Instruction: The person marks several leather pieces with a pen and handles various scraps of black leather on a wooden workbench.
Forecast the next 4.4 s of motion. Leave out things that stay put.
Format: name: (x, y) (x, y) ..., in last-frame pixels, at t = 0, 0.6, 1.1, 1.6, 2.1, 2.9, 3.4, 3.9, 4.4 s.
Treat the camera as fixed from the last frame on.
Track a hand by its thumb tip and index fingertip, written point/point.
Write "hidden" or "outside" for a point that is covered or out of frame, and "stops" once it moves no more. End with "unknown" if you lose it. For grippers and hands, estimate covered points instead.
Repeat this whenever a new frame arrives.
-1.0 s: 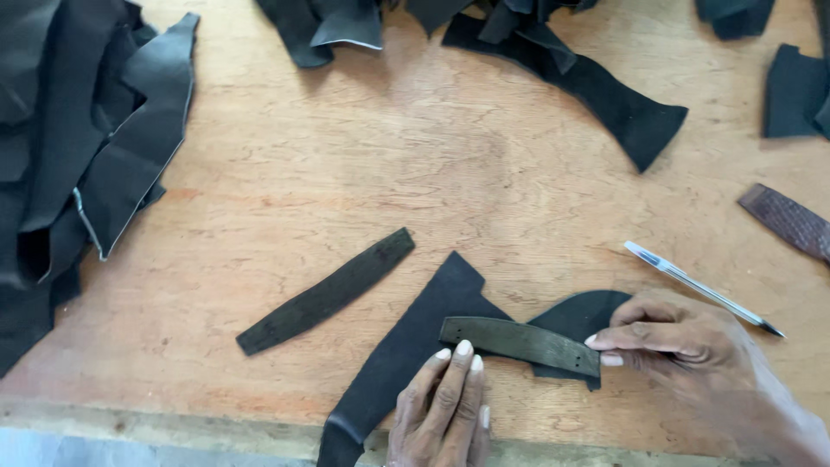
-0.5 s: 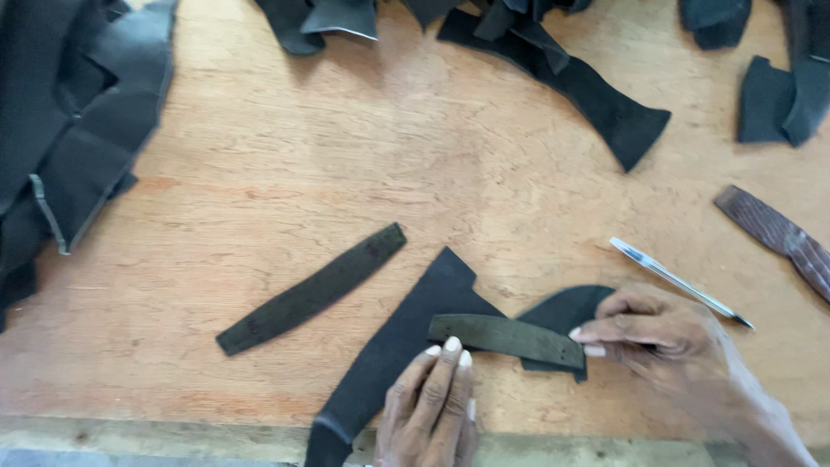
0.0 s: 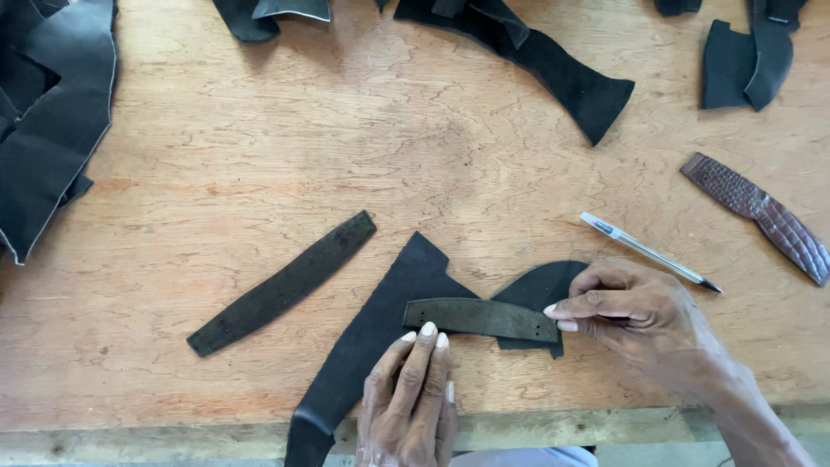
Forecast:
short olive-green strap template with holes: (481, 318) (476, 322) (471, 318) (476, 318) (479, 319) (478, 321) (467, 325) (473, 319) (493, 336)
left hand: (449, 385)/(443, 342) (478, 391)/(471, 341) (420, 391)/(440, 335) (443, 385)/(444, 336) (439, 397)/(447, 337) (456, 386)/(434, 337) (472, 367)/(465, 330) (463, 363)/(469, 326) (440, 372)/(429, 291)
right hand: (565, 333)/(544, 309) (559, 334)/(545, 312) (551, 337)/(524, 307) (538, 337)/(519, 301) (531, 340)/(512, 303) (536, 345)/(514, 310) (544, 338)/(517, 311) (549, 324)/(540, 306) (649, 306)/(667, 264)

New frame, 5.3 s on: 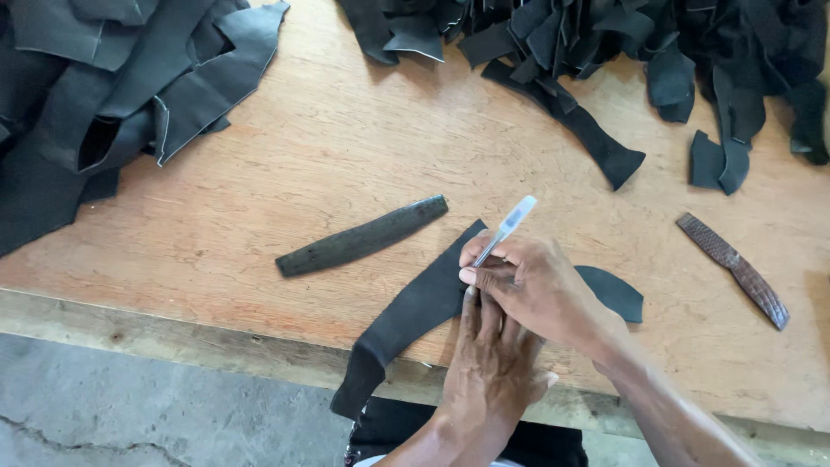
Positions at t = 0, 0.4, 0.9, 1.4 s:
clear ballpoint pen: (502, 233) (494, 239) (514, 219) (557, 244)
right hand: (469, 279)/(466, 268) (464, 280)/(462, 267) (470, 260)/(471, 252) (517, 272)/(515, 261)

